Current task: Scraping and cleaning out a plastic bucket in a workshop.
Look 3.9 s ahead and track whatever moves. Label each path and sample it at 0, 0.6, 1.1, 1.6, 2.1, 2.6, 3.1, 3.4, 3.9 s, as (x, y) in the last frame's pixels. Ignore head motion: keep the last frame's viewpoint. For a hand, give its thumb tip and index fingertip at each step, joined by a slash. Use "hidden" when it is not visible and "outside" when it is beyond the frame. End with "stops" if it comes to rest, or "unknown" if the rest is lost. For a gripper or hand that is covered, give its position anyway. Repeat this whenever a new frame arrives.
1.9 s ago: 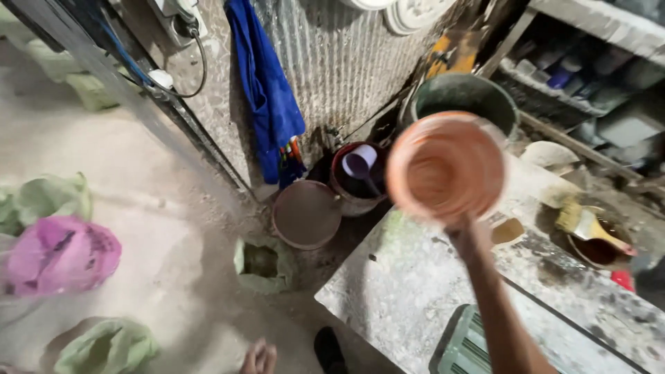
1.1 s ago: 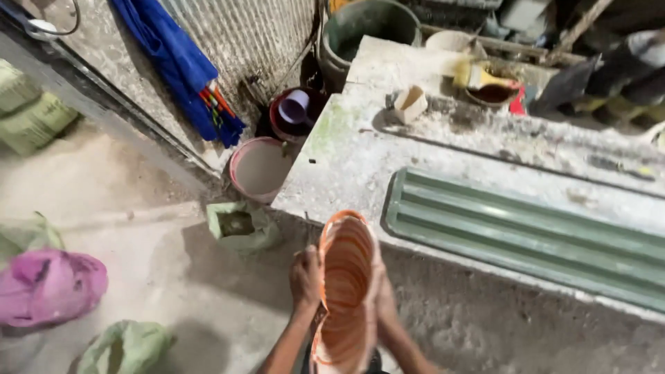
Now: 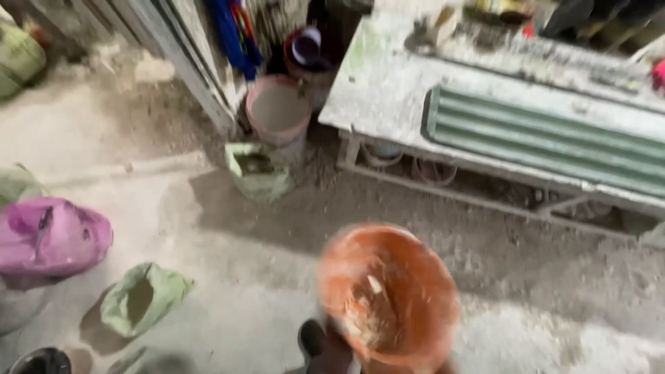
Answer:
orange plastic bucket: (387, 297) (336, 240) (276, 209) (236, 140) (267, 135) (234, 67) (286, 41) (349, 48) (351, 55)
left hand: (276, 280)/(295, 249) (261, 241)/(263, 216) (205, 196)/(187, 181) (198, 121)/(205, 129) (219, 127)/(235, 140) (191, 77)/(212, 94) (275, 100)/(283, 82) (291, 110)/(285, 82) (316, 85)/(300, 79)
right hand: (430, 289)/(430, 278) (416, 251)/(411, 243) (354, 183)/(341, 188) (267, 125)/(243, 149) (307, 59)/(319, 88) (254, 66)/(273, 53) (315, 81)/(321, 73) (359, 87)/(360, 86) (379, 84)/(379, 80)

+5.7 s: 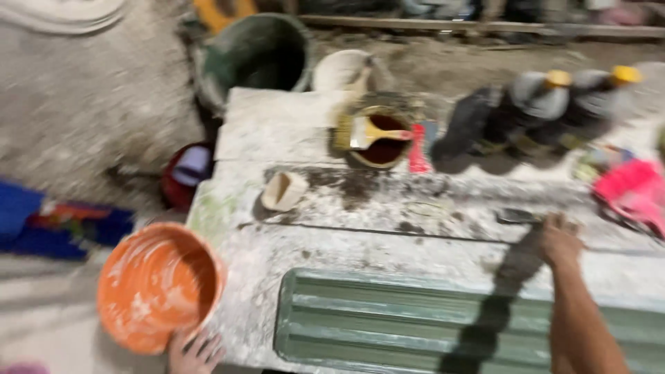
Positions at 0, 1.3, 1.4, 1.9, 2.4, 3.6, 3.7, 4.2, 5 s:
orange plastic bucket: (161, 287) (151, 313) (154, 304) (113, 322) (131, 324) (170, 315) (167, 321) (175, 319) (174, 319)
metal putty scraper: (528, 217) (228, 287) (204, 292) (214, 268) (222, 275) (159, 370) (186, 327) (193, 334) (204, 312)
left hand: (183, 336)/(197, 325) (110, 309)/(132, 277) (107, 299)/(123, 271) (113, 292)/(130, 273) (131, 303)/(145, 280) outside/(131, 342) outside/(126, 344) outside/(128, 342) outside/(120, 341)
right hand: (544, 237)/(551, 217) (212, 290)/(194, 269) (205, 306)/(194, 283) (212, 280)/(208, 265) (222, 288)/(221, 272) (162, 352)/(163, 361) (197, 335)/(192, 324) (195, 359)/(204, 348) (204, 338)/(206, 319)

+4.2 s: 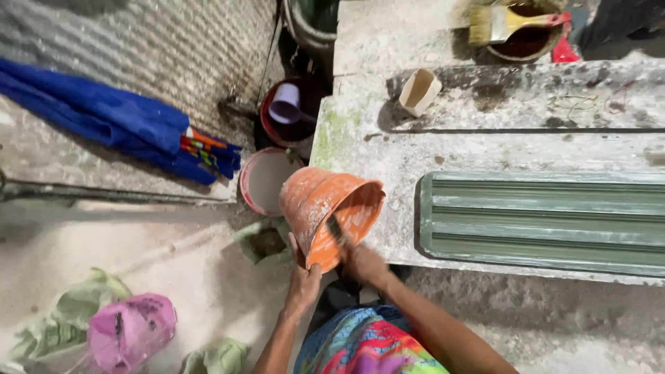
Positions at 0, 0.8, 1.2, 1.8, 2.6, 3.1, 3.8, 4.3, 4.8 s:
orange plastic bucket: (329, 215) (332, 212) (332, 210) (332, 205) (335, 202) (334, 202) (336, 196) (335, 189) (335, 184)
metal putty scraper: (339, 234) (345, 215) (358, 198) (340, 218) (369, 197) (341, 237) (366, 222) (365, 220) (370, 212)
left hand: (314, 264)/(291, 235) (318, 264)/(289, 230) (326, 249)/(296, 212) (318, 242)/(302, 201) (320, 234)/(311, 191) (317, 238)/(307, 196) (317, 231)/(310, 190) unknown
right hand: (343, 255)/(347, 249) (348, 237)/(345, 223) (376, 220)/(367, 201) (350, 225)/(348, 216) (373, 222)/(367, 201) (348, 257)/(351, 241) (369, 242)/(375, 230) (372, 237)/(376, 233) (376, 230)/(385, 230)

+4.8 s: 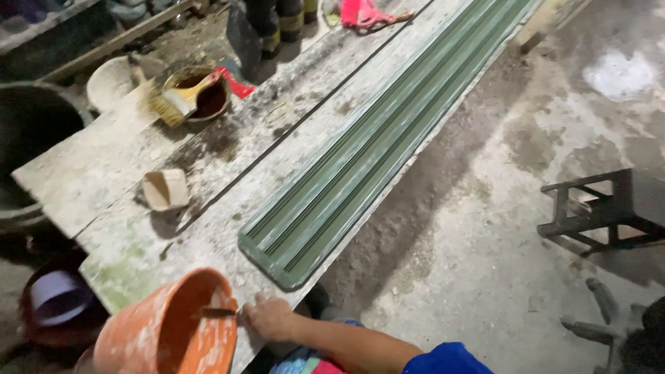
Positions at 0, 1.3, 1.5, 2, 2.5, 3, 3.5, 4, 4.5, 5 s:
orange plastic bucket: (171, 327) (172, 329) (170, 330) (167, 334) (170, 329) (171, 329) (169, 337) (171, 328) (174, 320) (184, 324)
metal putty scraper: (226, 313) (207, 360) (205, 349) (208, 321) (201, 332) (180, 366) (204, 331) (228, 310) (219, 349) (227, 332)
left hand: (198, 372)/(155, 352) outside/(133, 368) outside/(128, 370) outside outside outside outside outside outside/(124, 365) outside
right hand: (245, 321)/(254, 311) (219, 363)/(237, 366) (220, 363)/(230, 363) (222, 339)/(220, 333) (201, 346)/(209, 331) (185, 369)/(200, 363) (208, 362)/(200, 334) (236, 329)/(248, 326) (235, 353)/(248, 350) (238, 339)/(248, 330)

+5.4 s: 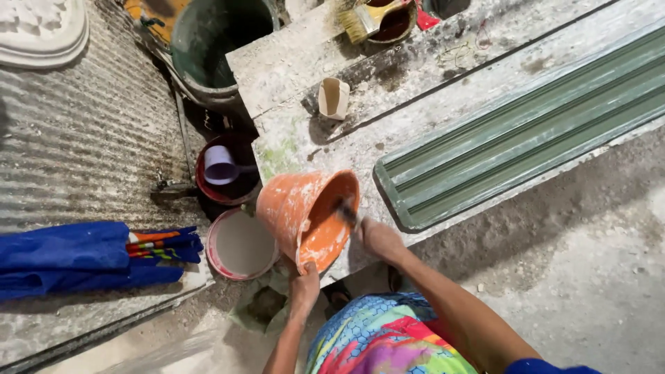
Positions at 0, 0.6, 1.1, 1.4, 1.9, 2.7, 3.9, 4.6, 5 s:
orange plastic bucket: (309, 217) (308, 224) (305, 219) (305, 218) (312, 222) (316, 219) (311, 226) (286, 226) (272, 231)
metal putty scraper: (351, 218) (326, 265) (346, 224) (337, 243) (347, 231) (355, 213) (358, 233) (343, 235) (343, 210)
left hand: (309, 262)/(313, 278) (315, 262)/(319, 265) (314, 254)/(312, 264) (312, 248)/(307, 258) (308, 254)/(305, 261) (315, 261)/(307, 256) (321, 274)/(303, 269) (304, 263)/(305, 265) (296, 269)/(303, 265)
right hand: (356, 235)/(365, 236) (342, 272)/(345, 275) (357, 253)/(363, 245) (352, 260)/(359, 252) (355, 253)/(363, 248) (370, 230)/(370, 221) (366, 260)/(374, 255) (355, 258)/(362, 255) (342, 236)/(356, 236)

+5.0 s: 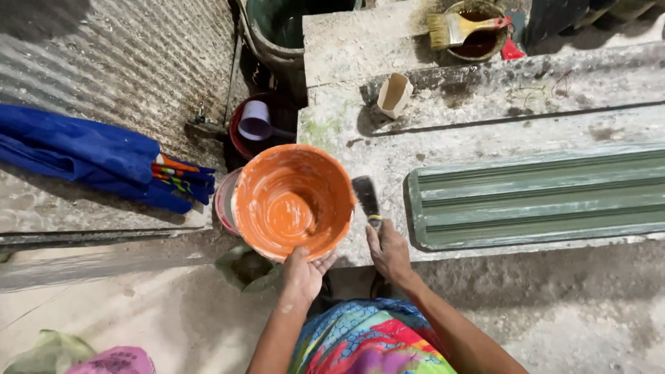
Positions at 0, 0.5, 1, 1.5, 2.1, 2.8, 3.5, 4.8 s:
orange plastic bucket: (294, 203) (299, 208) (317, 207) (327, 204) (335, 203) stops
metal putty scraper: (370, 207) (362, 216) (351, 215) (368, 204) (346, 243) (359, 237) (359, 220) (328, 241)
left hand: (306, 246)/(312, 244) (300, 247)/(280, 237) (306, 254)/(279, 221) (315, 243)/(291, 204) (320, 234)/(307, 194) (323, 240)/(305, 199) (322, 252)/(297, 211) (324, 253)/(298, 211)
right hand: (361, 230)/(373, 235) (372, 233)/(380, 232) (360, 237)/(364, 234) (374, 229)/(378, 223) (353, 256)/(364, 254) (370, 261)/(377, 258) (364, 246)/(370, 243) (332, 248)/(336, 248)

